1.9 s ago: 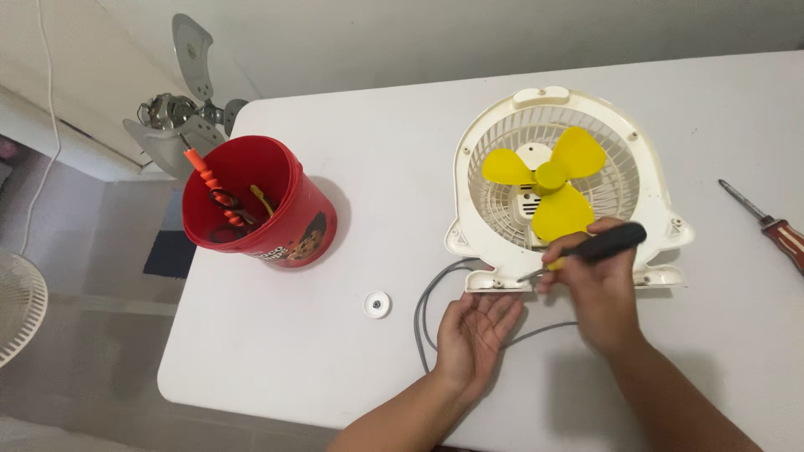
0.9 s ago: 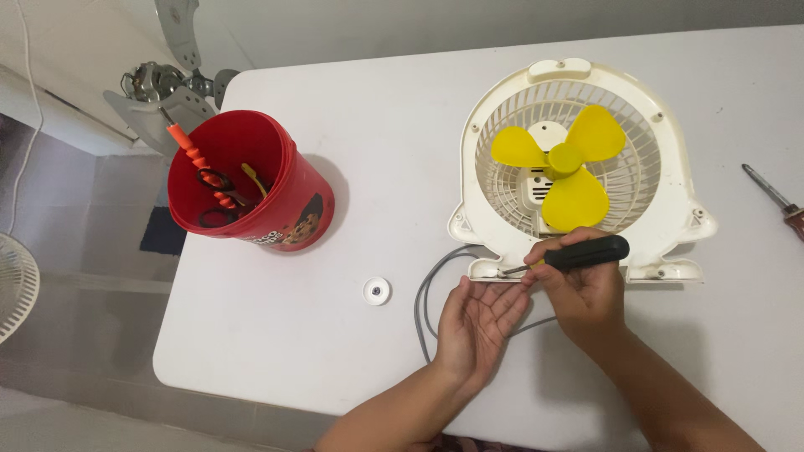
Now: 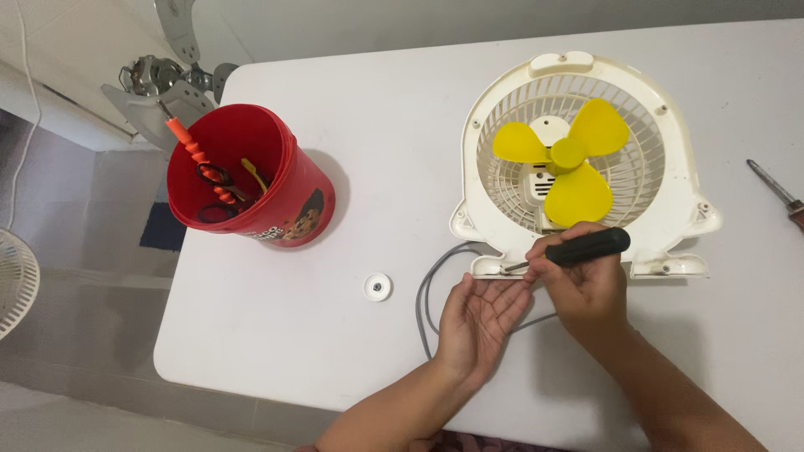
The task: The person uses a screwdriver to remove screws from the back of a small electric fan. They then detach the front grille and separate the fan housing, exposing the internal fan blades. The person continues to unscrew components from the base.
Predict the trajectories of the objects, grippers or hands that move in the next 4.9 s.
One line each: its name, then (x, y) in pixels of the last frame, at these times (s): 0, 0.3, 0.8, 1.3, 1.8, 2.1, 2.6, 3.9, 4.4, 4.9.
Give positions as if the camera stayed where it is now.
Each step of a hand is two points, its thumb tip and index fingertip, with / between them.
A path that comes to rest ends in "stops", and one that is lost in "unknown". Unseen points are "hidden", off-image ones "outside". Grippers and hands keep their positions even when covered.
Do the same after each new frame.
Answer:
black-handled screwdriver: (570, 252) (570, 252) (571, 253) (568, 252) (569, 253) (570, 251) (573, 255) (604, 255) (600, 253) (600, 249)
left hand: (467, 271)/(509, 263) (468, 271)/(512, 263) (467, 272)/(509, 262) (465, 269)/(509, 259) (466, 270)/(509, 262) (466, 272)/(509, 261) (467, 273)/(510, 263) (445, 285)/(447, 253) (345, 291)/(343, 261) (359, 287)/(354, 261)
right hand: (541, 265)/(565, 237) (541, 261)/(564, 236) (542, 262)/(566, 237) (539, 262)/(563, 236) (539, 262)/(564, 237) (539, 263)/(563, 239) (542, 264)/(566, 238) (569, 257)/(603, 241) (568, 259)/(597, 247) (575, 254)/(599, 244)

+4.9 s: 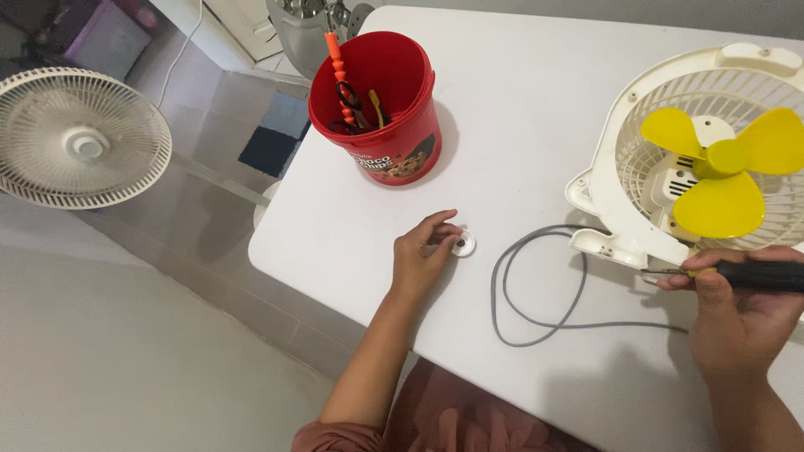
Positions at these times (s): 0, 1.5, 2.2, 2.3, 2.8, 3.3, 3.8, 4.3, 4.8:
black-handled screwdriver: (735, 272) (734, 275) outside outside outside outside outside outside outside
left hand: (452, 240)/(454, 215) (454, 242)/(463, 216) (604, 334)/(619, 308) (682, 346)/(695, 321) (751, 283)/(782, 290) (751, 281)/(781, 288) (747, 279)/(777, 290) (748, 280)/(777, 289) (738, 303)/(762, 299)
right hand: (703, 270)/(736, 267) (697, 271)/(737, 267) outside outside outside outside outside outside outside

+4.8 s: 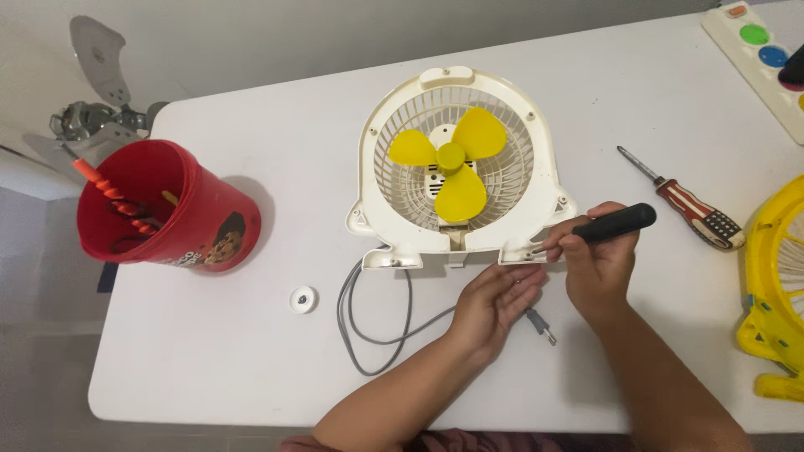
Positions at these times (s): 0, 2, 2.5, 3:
left hand: (507, 272)/(525, 260) (278, 303)/(263, 282) stops

